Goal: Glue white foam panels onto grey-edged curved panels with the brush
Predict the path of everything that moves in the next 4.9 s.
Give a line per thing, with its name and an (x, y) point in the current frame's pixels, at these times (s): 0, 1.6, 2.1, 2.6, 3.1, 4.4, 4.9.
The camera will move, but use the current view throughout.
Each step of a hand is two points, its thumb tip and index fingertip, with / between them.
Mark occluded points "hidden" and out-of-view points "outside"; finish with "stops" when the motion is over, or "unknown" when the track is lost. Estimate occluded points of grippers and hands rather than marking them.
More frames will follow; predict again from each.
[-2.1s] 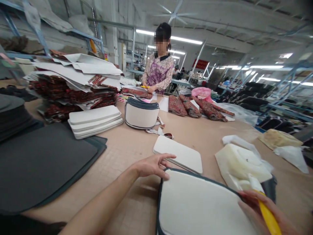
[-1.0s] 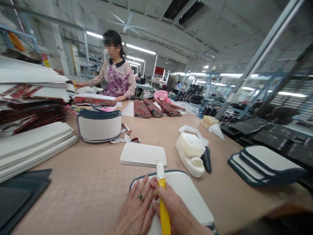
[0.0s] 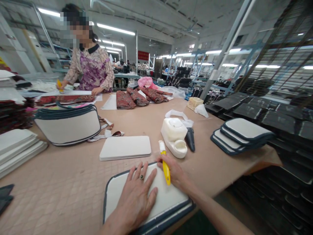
yellow-handled glue brush: (165, 165) hidden hidden hidden (186, 160) (195, 144) (194, 154)
grey-edged panel with white foam: (147, 196) hidden hidden (111, 204) hidden hidden hidden
grey-edged curved panel: (69, 129) (69, 129) (71, 137) (87, 165) (157, 184) (152, 180) (152, 180)
left hand: (153, 190)/(157, 171) (61, 142)/(63, 132) (49, 138)/(57, 127) (34, 153)/(44, 149) (121, 182)/(125, 164) unknown

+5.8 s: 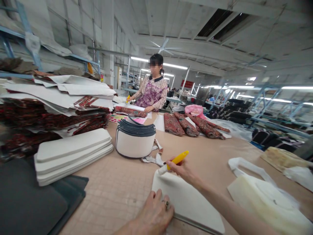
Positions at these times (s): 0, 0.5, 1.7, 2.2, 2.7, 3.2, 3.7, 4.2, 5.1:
yellow-handled glue brush: (175, 162) (228, 181) (277, 195) outside outside hidden hidden outside (228, 185)
white foam panel: (188, 200) (188, 200) (188, 200) (188, 200) (188, 200) (188, 200) (188, 200) (192, 203) (184, 177)
left hand: (169, 219)/(172, 211) (156, 189)/(167, 187) outside unknown
right hand: (167, 161)/(167, 165) (214, 180)/(215, 184) (252, 192)/(253, 196) outside outside unknown

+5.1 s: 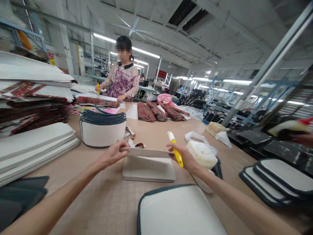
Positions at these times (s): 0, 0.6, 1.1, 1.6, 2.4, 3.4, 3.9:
yellow-handled glue brush: (176, 149) (247, 173) (267, 202) (261, 205) (241, 196) (229, 200) (229, 201)
white foam panel: (148, 153) (188, 187) (212, 227) (210, 229) (193, 224) (173, 217) (174, 218)
left hand: (127, 152)/(127, 150) (138, 204)/(137, 177) outside/(139, 207) outside/(135, 201) outside/(134, 195) unknown
right hand: (170, 156)/(166, 148) (223, 178)/(219, 150) (241, 207)/(238, 175) (231, 202)/(235, 176) (224, 204)/(223, 178) (218, 206)/(212, 184) (216, 204)/(212, 187)

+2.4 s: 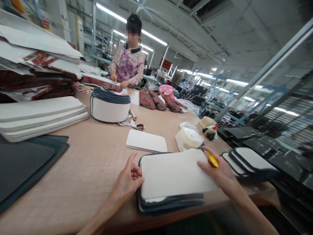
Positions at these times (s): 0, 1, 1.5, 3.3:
yellow-handled glue brush: (211, 157) (204, 164) (203, 165) (204, 168)
white foam panel: (176, 174) (168, 173) (168, 173) (169, 176)
right hand: (199, 160)/(202, 149) (195, 166)/(194, 155) (194, 165)/(194, 157) (193, 170)/(194, 164)

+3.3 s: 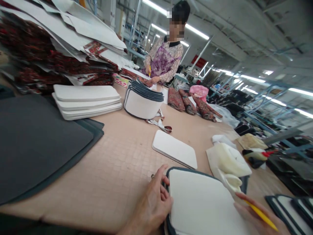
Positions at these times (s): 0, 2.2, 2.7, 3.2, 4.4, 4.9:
yellow-handled glue brush: (257, 211) hidden hidden outside hidden hidden
grey-edged curved panel: (203, 204) (221, 189) (224, 191) (266, 217) (253, 224) (249, 217)
white foam panel: (203, 204) (226, 190) (229, 193) (274, 220) (258, 226) (252, 219)
left hand: (166, 201)/(168, 168) (231, 203)/(235, 175) (230, 198)/(234, 167) (268, 218)/(261, 171) (199, 159)/(198, 164) (217, 214)/(208, 182)

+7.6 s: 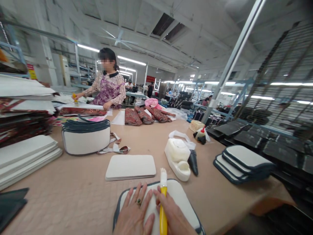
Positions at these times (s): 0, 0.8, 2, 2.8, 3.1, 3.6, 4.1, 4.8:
yellow-handled glue brush: (163, 204) (180, 196) (180, 195) (202, 205) (183, 194) (171, 169) (161, 146) (127, 148)
left hand: (150, 214)/(153, 191) (148, 209)/(145, 185) (149, 200)/(151, 183) (159, 213)/(163, 194) (159, 216)/(162, 195) (93, 205)/(100, 186) (113, 184)/(115, 180) (114, 183)/(116, 177)
right hand: (159, 212)/(153, 191) (173, 194)/(170, 191) (174, 195)/(170, 191) (191, 200)/(189, 191) (173, 187)/(170, 184) unknown

